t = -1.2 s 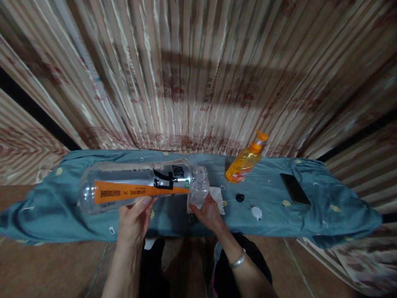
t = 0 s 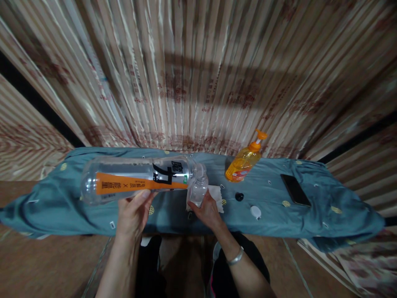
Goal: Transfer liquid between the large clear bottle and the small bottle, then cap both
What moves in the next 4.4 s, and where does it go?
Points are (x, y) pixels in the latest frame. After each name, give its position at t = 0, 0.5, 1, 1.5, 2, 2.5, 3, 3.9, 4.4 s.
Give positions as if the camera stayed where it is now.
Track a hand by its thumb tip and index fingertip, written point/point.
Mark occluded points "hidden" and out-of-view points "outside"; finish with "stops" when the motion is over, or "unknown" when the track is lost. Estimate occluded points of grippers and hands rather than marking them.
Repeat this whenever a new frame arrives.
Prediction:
left hand: (152, 187)/(142, 182) (154, 190)/(140, 185) (155, 189)/(140, 182) (155, 188)/(142, 187) (152, 188)/(142, 188) (154, 188)/(143, 185) (153, 187)/(142, 191) (153, 188)/(142, 180) (153, 187)/(142, 185)

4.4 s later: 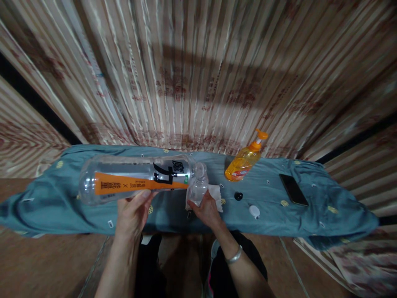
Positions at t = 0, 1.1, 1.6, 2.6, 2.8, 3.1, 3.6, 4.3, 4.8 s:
left hand: (153, 187)/(142, 184) (152, 186)/(140, 178) (153, 185)/(140, 172) (153, 183)/(141, 183) (151, 182)/(139, 174) (151, 183)/(138, 169) (152, 183)/(141, 173) (151, 183)/(140, 179) (151, 183)/(142, 179)

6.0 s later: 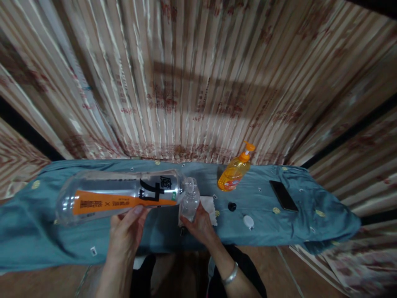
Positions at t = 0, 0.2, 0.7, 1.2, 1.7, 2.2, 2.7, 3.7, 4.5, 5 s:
left hand: (148, 203)/(132, 200) (145, 200)/(135, 203) (144, 202)/(137, 202) (151, 201)/(139, 200) (153, 201)/(138, 197) (153, 200)/(140, 197) (150, 201)/(142, 200) (152, 201)/(139, 197) (153, 202)/(139, 199) (153, 202)/(139, 196)

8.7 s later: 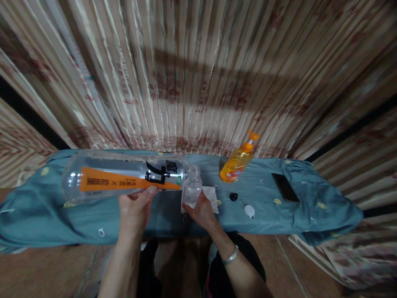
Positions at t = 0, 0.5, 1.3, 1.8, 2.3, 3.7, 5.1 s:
large clear bottle with orange label: (126, 175) (126, 176) (126, 174) (127, 174) (126, 175) (126, 174) (130, 166)
left hand: (160, 185)/(146, 183) (160, 185)/(144, 183) (159, 185)/(146, 182) (159, 185)/(144, 177) (159, 183)/(144, 169) (160, 185)/(143, 176) (157, 180)/(147, 179)

